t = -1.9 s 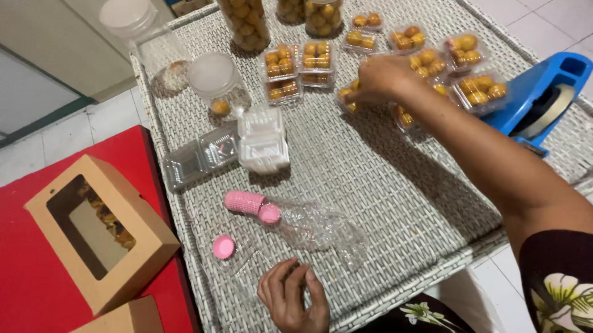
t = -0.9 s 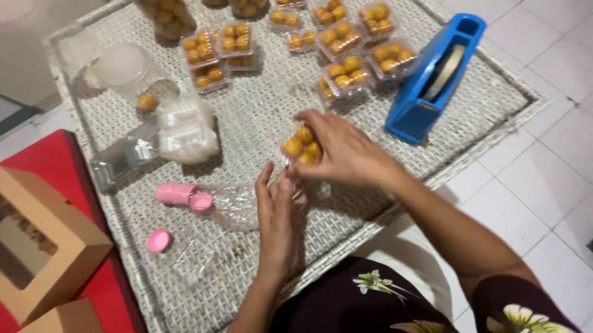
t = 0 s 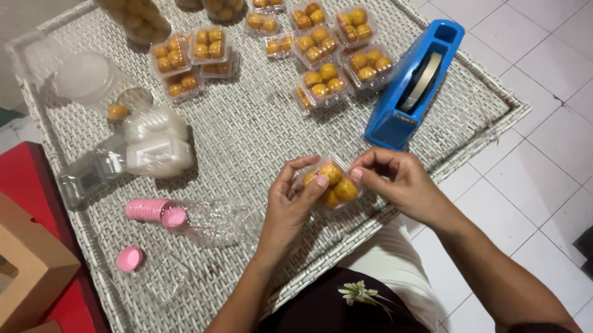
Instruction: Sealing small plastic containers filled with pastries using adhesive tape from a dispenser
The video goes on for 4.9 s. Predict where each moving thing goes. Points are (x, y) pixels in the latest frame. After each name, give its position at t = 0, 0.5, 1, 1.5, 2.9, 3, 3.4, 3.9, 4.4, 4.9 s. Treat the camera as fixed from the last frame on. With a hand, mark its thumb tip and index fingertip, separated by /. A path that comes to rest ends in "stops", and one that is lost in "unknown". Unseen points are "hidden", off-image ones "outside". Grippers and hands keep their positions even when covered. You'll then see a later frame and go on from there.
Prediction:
clear plastic container of four pastries: (331, 184) (323, 183) (339, 178) (345, 174) (327, 178) stops
strip of clear adhesive tape: hidden hidden hidden hidden (329, 157) (327, 157) (323, 160) (321, 162) (318, 161) (315, 160)
left hand: (325, 177)/(315, 153) (321, 172)/(319, 157) (344, 170)/(339, 158) (350, 166)/(347, 153) (334, 172)/(319, 156) (335, 172)/(317, 152) (330, 171)/(320, 156) (329, 170)/(316, 162) (320, 168)/(314, 164) (316, 162)/(315, 164)
right hand: (350, 175)/(347, 174) (397, 141)/(392, 131) (405, 105)/(399, 102) (407, 108)/(412, 108) (338, 166)/(344, 165) (332, 158)/(339, 159) (327, 164)/(335, 163) (325, 170)/(337, 169) (325, 168)/(332, 165) (326, 162)/(328, 159)

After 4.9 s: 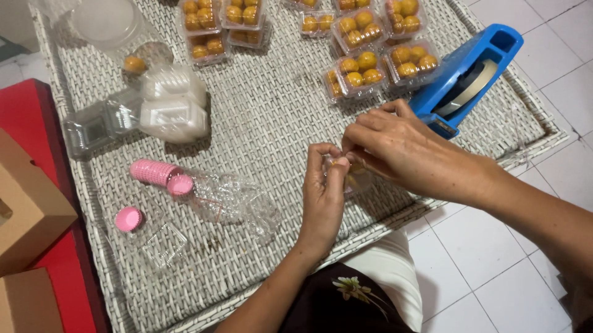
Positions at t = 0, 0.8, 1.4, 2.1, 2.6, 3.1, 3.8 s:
clear plastic container of four pastries: (350, 174) (346, 168) (347, 174) (344, 169) (343, 167) (342, 159) (341, 157)
strip of clear adhesive tape: (342, 155) (340, 152) (341, 155) (337, 152) (336, 151) (339, 146) (344, 141)
right hand: (352, 159)/(356, 157) (358, 151)/(353, 151) (354, 155)/(357, 155) (358, 146)/(352, 148) (357, 142)/(351, 149) (371, 138)/(350, 143) (386, 128)/(354, 106)

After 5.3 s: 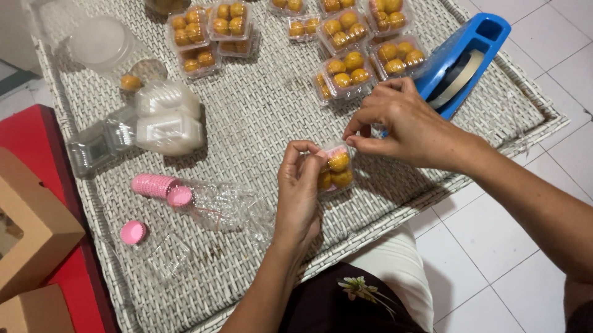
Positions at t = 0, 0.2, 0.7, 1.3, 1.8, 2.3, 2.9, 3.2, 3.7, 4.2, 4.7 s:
strip of clear adhesive tape: (335, 145) (335, 146) (335, 145) (333, 148) (328, 154) (322, 154) (335, 143) (341, 138) (346, 136) (345, 143) (351, 138)
left hand: (322, 155)/(318, 155) (323, 154)/(320, 155) (322, 153)/(319, 154) (323, 152)/(319, 155) (324, 154)/(321, 157) (323, 156)/(321, 151) (320, 157)/(318, 151) (319, 155)/(328, 140) (321, 156)/(336, 145) (324, 155)/(333, 150) (324, 159)/(328, 152)
right hand: (349, 149)/(349, 143) (349, 146)/(353, 148) (348, 141)/(343, 132) (355, 129)/(348, 110) (330, 159)/(330, 147) (326, 164)/(333, 150) (322, 166)/(333, 154) (348, 133)/(343, 129) (350, 133)/(348, 138) (347, 154)/(357, 149) (353, 131)/(344, 126)

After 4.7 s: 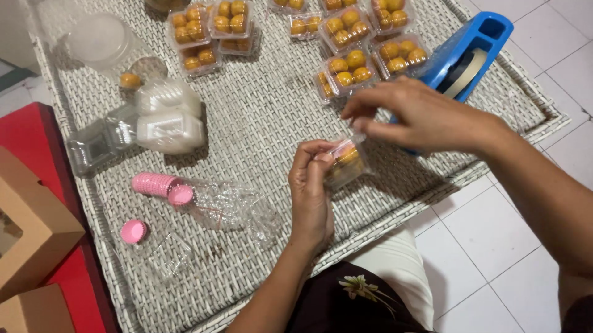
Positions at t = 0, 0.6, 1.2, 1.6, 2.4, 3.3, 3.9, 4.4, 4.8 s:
clear plastic container of four pastries: (345, 163) (355, 157) (363, 156) (365, 159) (370, 166) (370, 160) stops
strip of clear adhesive tape: (355, 137) (361, 129) (367, 132) (364, 138) (368, 143) (385, 126) (386, 140) (378, 140) (376, 140)
left hand: (328, 158)/(332, 151) (334, 157)/(335, 148) (343, 160)/(341, 148) (358, 160)/(347, 130) (385, 166)/(364, 140) (380, 162)/(365, 143) (382, 162)/(365, 141) (385, 161)/(363, 133) (385, 161)/(366, 134)
right hand: (357, 130)/(347, 126) (364, 123)/(359, 126) (369, 126)/(360, 136) (368, 133)/(368, 144) (372, 136)/(375, 153) (396, 118)/(385, 106) (401, 150)/(390, 127) (387, 153)/(383, 137) (387, 153)/(383, 138)

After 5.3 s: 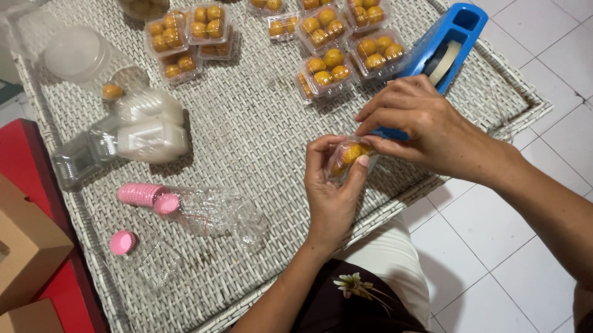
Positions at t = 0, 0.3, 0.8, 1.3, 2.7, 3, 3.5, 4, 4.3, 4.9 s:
clear plastic container of four pastries: (351, 158) (351, 158) (355, 147) (358, 145) (357, 143) (360, 143) (352, 141) (348, 142) (351, 140) (353, 140)
strip of clear adhesive tape: (353, 139) (354, 137) (368, 122) stops
left hand: (362, 157)/(344, 143) (363, 157)/(345, 143) (357, 144)/(336, 132) (354, 143)/(332, 131) (352, 143)/(331, 131) (356, 141)/(343, 116) (351, 139)/(342, 121) (346, 139)/(340, 121) (348, 139)/(339, 117) (348, 139)/(338, 122)
right hand: (362, 151)/(359, 137) (365, 150)/(363, 141) (380, 131)/(375, 114) (385, 123)/(378, 114) (379, 122)/(383, 122) (382, 124)/(387, 124) (379, 127)/(378, 121) (385, 123)/(374, 116) (383, 124)/(375, 115) (384, 124)/(377, 122)

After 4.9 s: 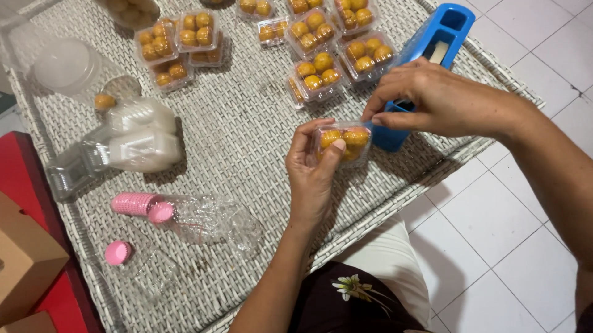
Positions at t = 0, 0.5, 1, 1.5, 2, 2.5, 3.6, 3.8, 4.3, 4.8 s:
strip of clear adhesive tape: (362, 123) (360, 120) (358, 124) (356, 122) (341, 122) (336, 125) hidden hidden hidden hidden
left hand: (339, 143)/(329, 126) (336, 140)/(327, 123) (333, 139)/(323, 124) (332, 136)/(322, 125) (331, 134)/(320, 123) (318, 124)/(317, 131) (305, 125)/(320, 120) (308, 128)/(321, 128) (317, 143)/(323, 139) (341, 143)/(336, 132)
right hand: (374, 127)/(368, 125) (376, 124)/(367, 118) (370, 127)/(363, 122) (369, 127)/(366, 122) (377, 134)/(342, 115) (367, 125)/(338, 122) (364, 125)/(358, 111) (369, 128)/(365, 117) (369, 131)/(364, 120) (369, 134)/(368, 125)

